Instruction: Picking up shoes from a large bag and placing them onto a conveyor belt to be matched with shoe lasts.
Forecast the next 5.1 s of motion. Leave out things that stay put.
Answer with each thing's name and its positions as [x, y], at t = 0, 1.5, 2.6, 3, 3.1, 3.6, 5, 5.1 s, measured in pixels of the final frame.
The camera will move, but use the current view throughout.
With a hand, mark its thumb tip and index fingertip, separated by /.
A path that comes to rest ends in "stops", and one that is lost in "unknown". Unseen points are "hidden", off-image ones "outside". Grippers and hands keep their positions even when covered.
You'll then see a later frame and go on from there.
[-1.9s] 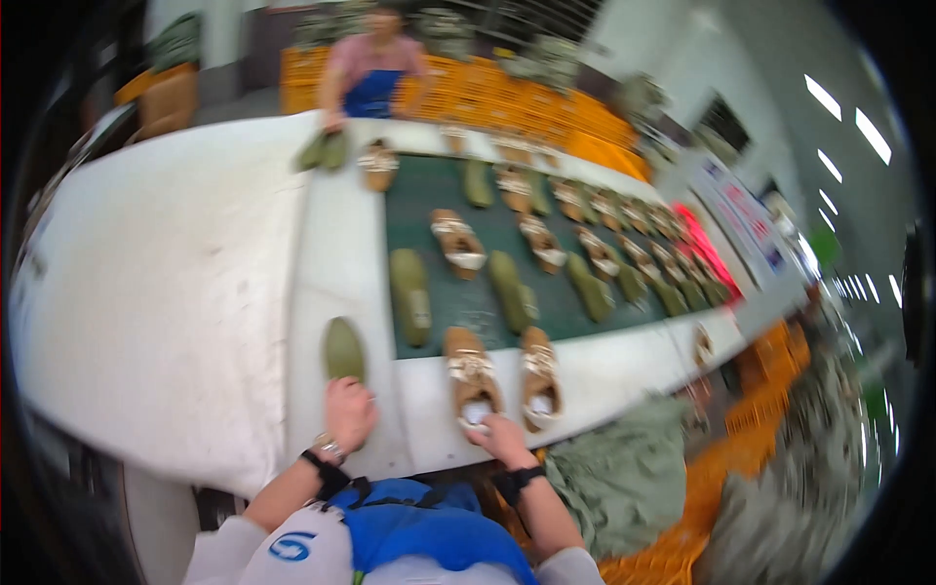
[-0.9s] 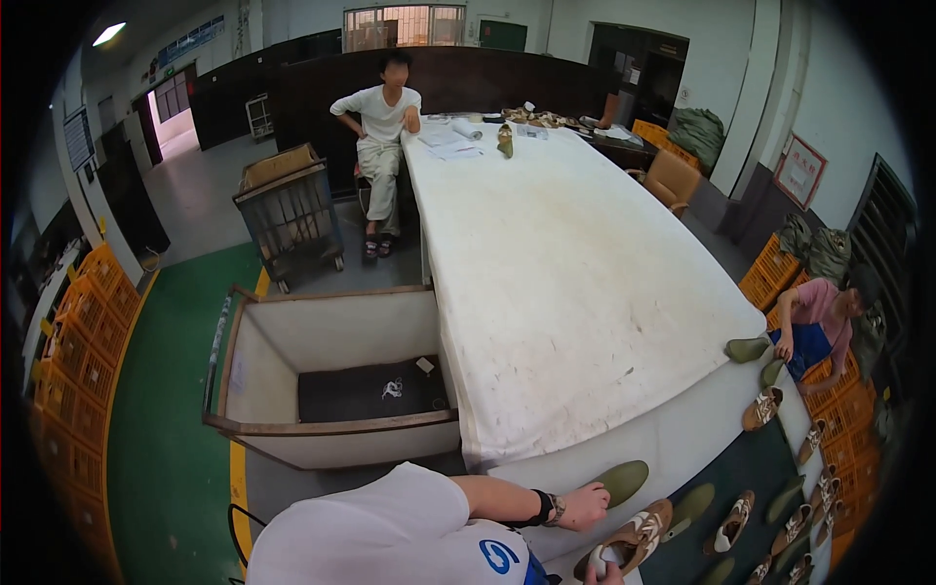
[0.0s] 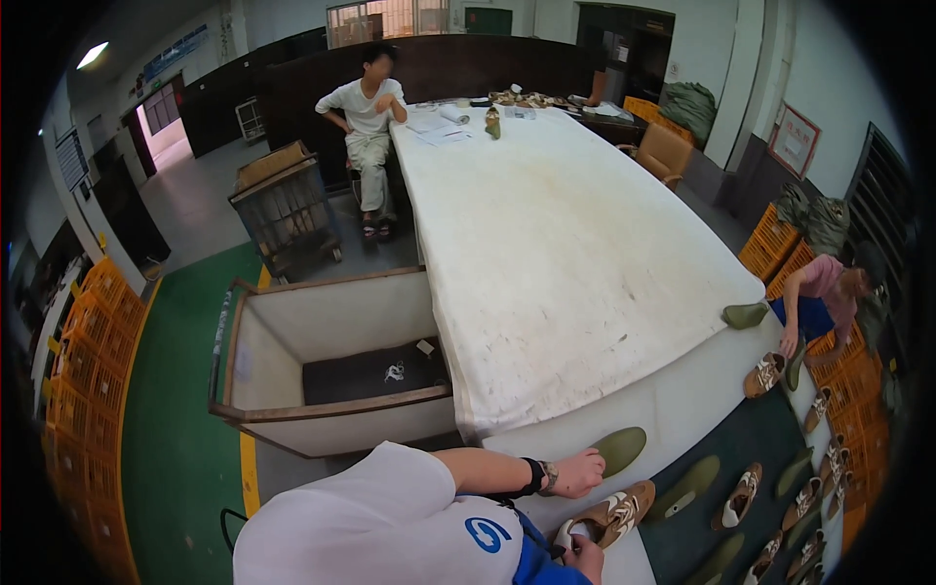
tan sneaker with white stripes: [608, 519] [620, 501] [608, 503] [620, 496] [640, 486] [712, 435] [722, 451] [722, 451]
tan sneaker with white stripes: outside outside outside outside outside outside [531, 435] [511, 438]
left hand: [590, 488]/[590, 486] [584, 471]/[585, 471] [576, 463]/[578, 464] [581, 470]/[583, 470] [582, 470]/[583, 470] [572, 473]/[576, 472] [537, 454]/[551, 429] [516, 452]/[532, 440]
right hand: [564, 543]/[573, 535] [575, 529]/[584, 522] [553, 539]/[572, 527] [584, 528]/[589, 524] [623, 517]/[624, 517] [690, 457]/[708, 446] [543, 484]/[548, 462] [528, 483]/[533, 465]

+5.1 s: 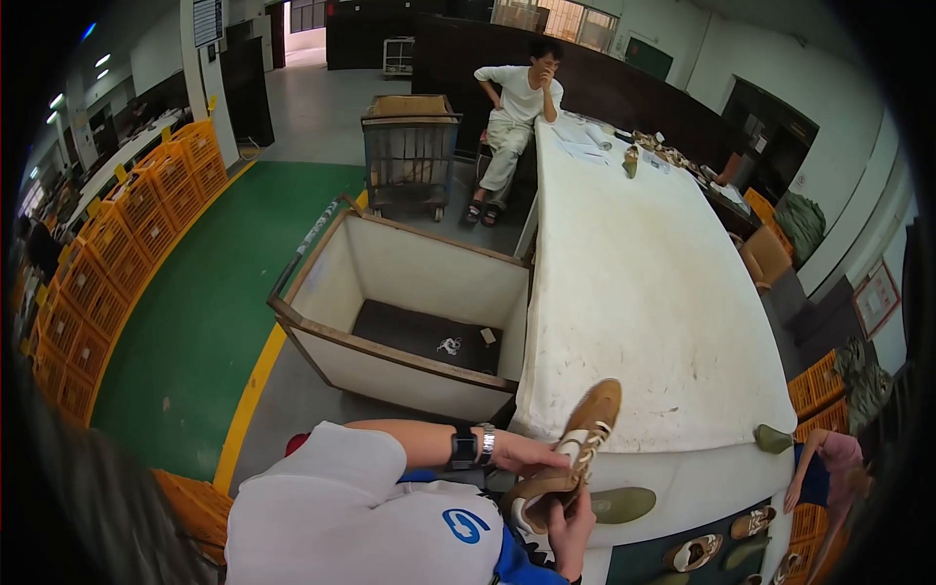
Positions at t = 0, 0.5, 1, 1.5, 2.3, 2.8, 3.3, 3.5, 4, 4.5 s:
tan sneaker with white stripes: [570, 453] [579, 465] [611, 427] [600, 440] [603, 431] stops
olive green shoe last: [617, 506] [617, 506] [617, 506] [601, 512] [586, 560] [585, 568] [592, 566] [589, 565] [599, 569] [587, 568]
pair of tan sneakers: hidden hidden hidden hidden [708, 452] [708, 452] [698, 461] [699, 454] [693, 445] [674, 510]
left hand: [567, 467]/[576, 464] [581, 481]/[589, 467] [618, 433]/[621, 437] [605, 440]/[592, 445] [596, 418]/[589, 425] [609, 408]/[606, 398] [659, 488]/[684, 457] [674, 458]/[689, 453] [672, 434]/[694, 429] [649, 495]/[668, 498]
right hand: [556, 499]/[568, 486] [563, 511]/[591, 494] [574, 513]/[602, 506] [580, 518]/[599, 512] [554, 567]/[571, 564] [551, 573]/[566, 571] [552, 571]/[567, 569] [550, 569]/[564, 567] [558, 562]/[577, 560] outside

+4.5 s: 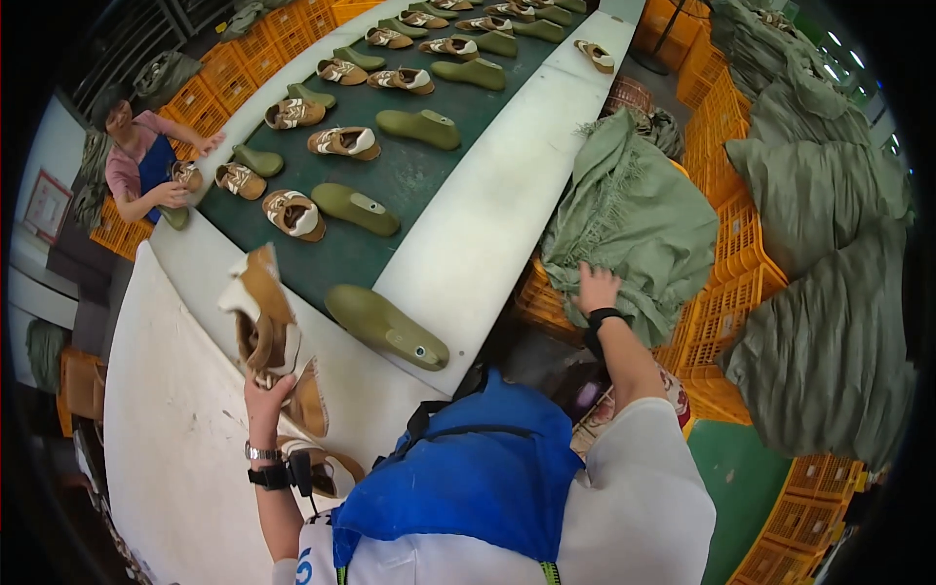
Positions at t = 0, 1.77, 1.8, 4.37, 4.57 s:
tan sneaker with white stripes: [325, 468] [325, 468] [325, 468] [300, 456] [306, 469]
olive green shoe last: [386, 326] [386, 326] [386, 326] [367, 336] [357, 344]
pair of tan sneakers: [272, 333] [590, 193] [590, 193] hidden hidden
crumpled green woven sack: [629, 231] [647, 226] [634, 222] [625, 224] [625, 224]
left hand: [290, 378]/[272, 354] [352, 384]/[336, 369] [341, 400]/[325, 388] [350, 445]/[331, 440] [370, 462]/[335, 458]
right hand: [581, 289]/[583, 271] [564, 270]/[560, 258] [563, 274]/[559, 262] [418, 363]/[395, 338] [399, 370]/[372, 348]

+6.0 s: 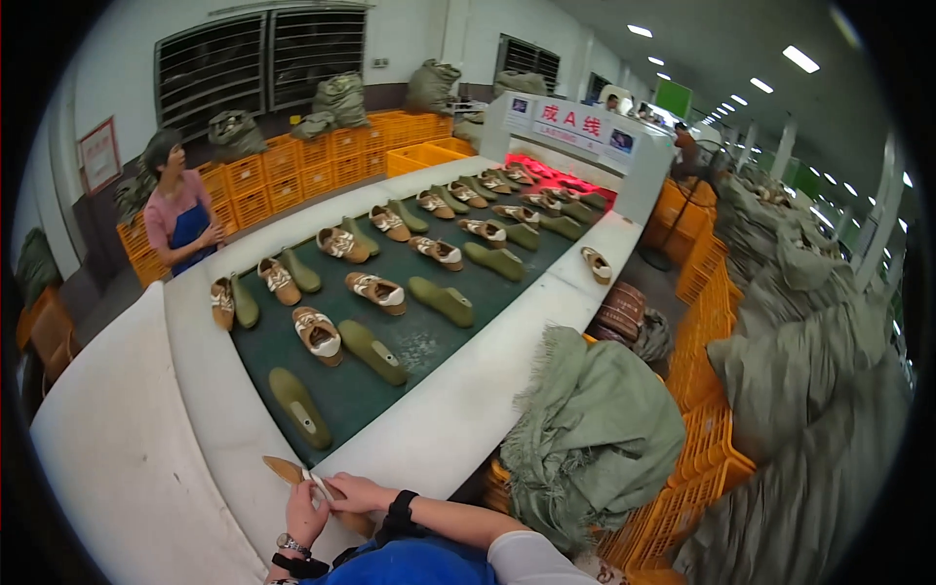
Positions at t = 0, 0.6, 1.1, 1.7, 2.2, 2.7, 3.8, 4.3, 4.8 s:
tan sneaker with white stripes: [314, 490] [299, 503] [303, 505] [308, 465] [317, 457] [295, 485] [259, 372] stops
left hand: [324, 502]/[312, 485] [313, 518]/[274, 486] [300, 529]/[275, 501] [298, 483]/[285, 479] [290, 479]/[275, 469] [289, 499]/[267, 486] [325, 564]/[314, 553] outside outside
right hand: [331, 507]/[326, 484] [319, 527]/[314, 516] [329, 520]/[315, 507] [316, 472]/[320, 468] [331, 465]/[328, 453] [325, 522]/[316, 508] [344, 495]/[332, 492] [359, 488]/[343, 482] [346, 492]/[328, 485]

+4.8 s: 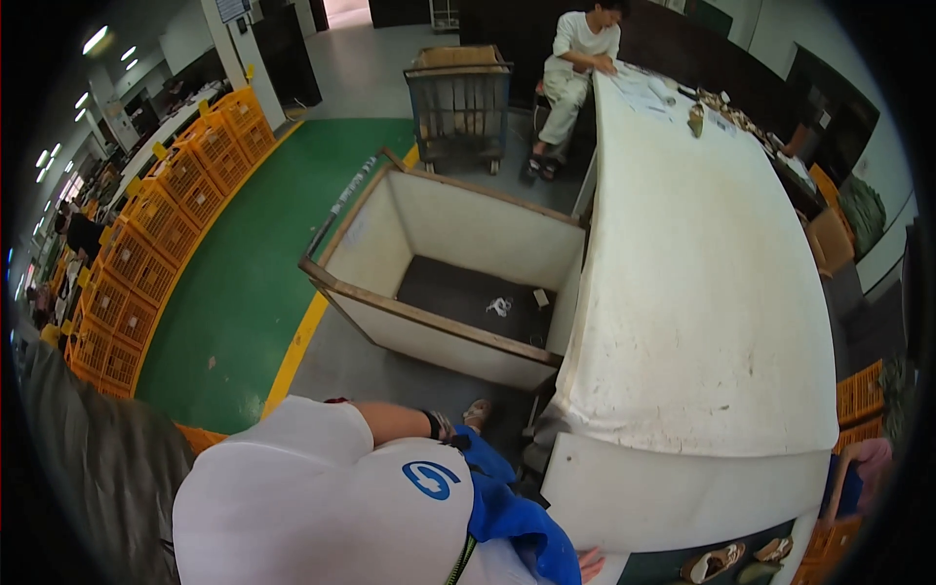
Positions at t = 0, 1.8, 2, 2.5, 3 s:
left hand: [444, 444]/[447, 435] [297, 389]/[288, 384] [255, 364]/[259, 365] [231, 391]/[234, 395] [186, 374]/[190, 379]
right hand: [584, 550]/[603, 546] [314, 265]/[309, 262] [270, 264]/[267, 263] [193, 280]/[192, 287] [145, 334]/[146, 341]

